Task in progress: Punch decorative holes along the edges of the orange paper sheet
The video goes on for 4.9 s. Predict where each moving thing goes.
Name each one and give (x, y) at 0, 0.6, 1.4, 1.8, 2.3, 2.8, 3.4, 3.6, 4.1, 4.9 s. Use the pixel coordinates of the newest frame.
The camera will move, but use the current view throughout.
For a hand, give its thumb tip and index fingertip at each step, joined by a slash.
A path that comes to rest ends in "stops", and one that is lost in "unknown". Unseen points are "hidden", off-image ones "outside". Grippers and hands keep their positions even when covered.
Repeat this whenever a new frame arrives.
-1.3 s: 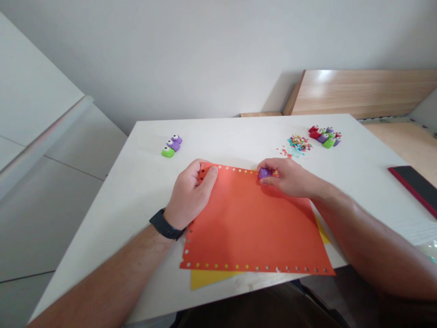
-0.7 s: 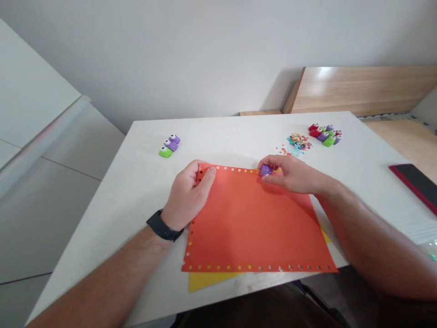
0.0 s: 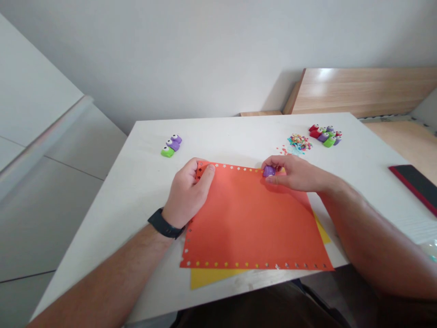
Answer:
orange paper sheet: (251, 216) (250, 219) (248, 234) stops
purple craft punch: (269, 172) (268, 174) (260, 183) stops
left hand: (214, 168)/(212, 174) (211, 166)/(210, 166) (229, 186)/(230, 189) stops
right hand: (269, 180)/(264, 174) (268, 182)/(265, 178) (261, 192)/(254, 186) stops

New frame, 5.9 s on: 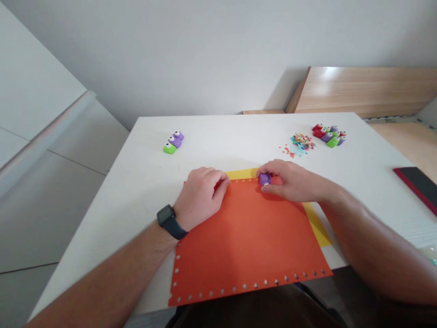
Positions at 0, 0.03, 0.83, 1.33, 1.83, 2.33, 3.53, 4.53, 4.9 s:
purple craft punch: (264, 179) (264, 180) (264, 179) (265, 179) (264, 179) (264, 178) (264, 179) (269, 157) (274, 151)
right hand: (265, 189)/(259, 182) (265, 189)/(259, 182) (264, 189)/(259, 182) (264, 188)/(259, 182) (264, 187)/(260, 182) (264, 186)/(259, 181) (263, 188)/(258, 181) (273, 152)/(264, 157) (279, 143)/(268, 154)

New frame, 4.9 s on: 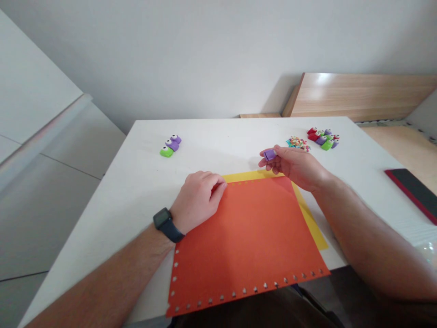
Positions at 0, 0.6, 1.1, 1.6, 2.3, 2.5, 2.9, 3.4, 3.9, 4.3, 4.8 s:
purple craft punch: (270, 155) (275, 152) (270, 155) (276, 153) (277, 149) (280, 148) (278, 150) (282, 146) stops
right hand: (274, 147)/(264, 157) (279, 141)/(266, 157) (267, 158)/(265, 154) (270, 154)/(270, 151) (286, 132)/(271, 152) (287, 132)/(273, 151) (282, 135)/(276, 153) (287, 134)/(280, 150) stops

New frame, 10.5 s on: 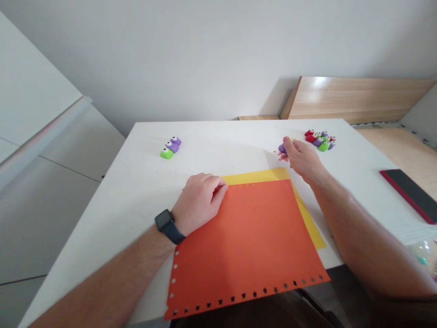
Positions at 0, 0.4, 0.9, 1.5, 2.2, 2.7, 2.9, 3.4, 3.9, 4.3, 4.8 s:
purple craft punch: (282, 149) (281, 148) (280, 148) (280, 149) (280, 150) (284, 148) (282, 147) (270, 156) (265, 170) (264, 176) (264, 178)
right hand: (284, 137)/(280, 155) (283, 138)/(279, 154) (282, 137)/(278, 154) (283, 138)/(280, 155) (282, 139)/(279, 154) (286, 137)/(281, 153) (285, 137)/(281, 152) (270, 160)/(267, 151) (266, 178)/(258, 168) (266, 183)/(257, 174) (265, 187)/(258, 181)

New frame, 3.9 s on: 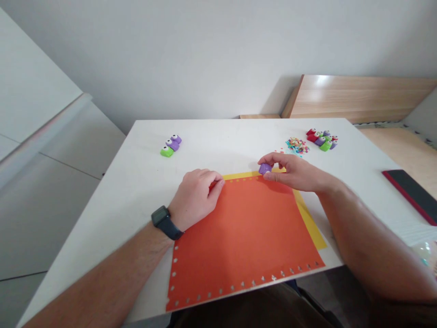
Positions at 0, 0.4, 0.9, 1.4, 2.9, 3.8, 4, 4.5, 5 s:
purple craft punch: (265, 169) (264, 174) (264, 177) (264, 177) (264, 179) (263, 176) stops
right hand: (266, 176)/(259, 166) (266, 182)/(258, 172) (266, 186)/(258, 179) (266, 185)/(261, 181) (264, 186)/(258, 181) (263, 184)/(258, 179) (262, 184)/(258, 179) (262, 184)/(257, 178) (263, 183)/(256, 175)

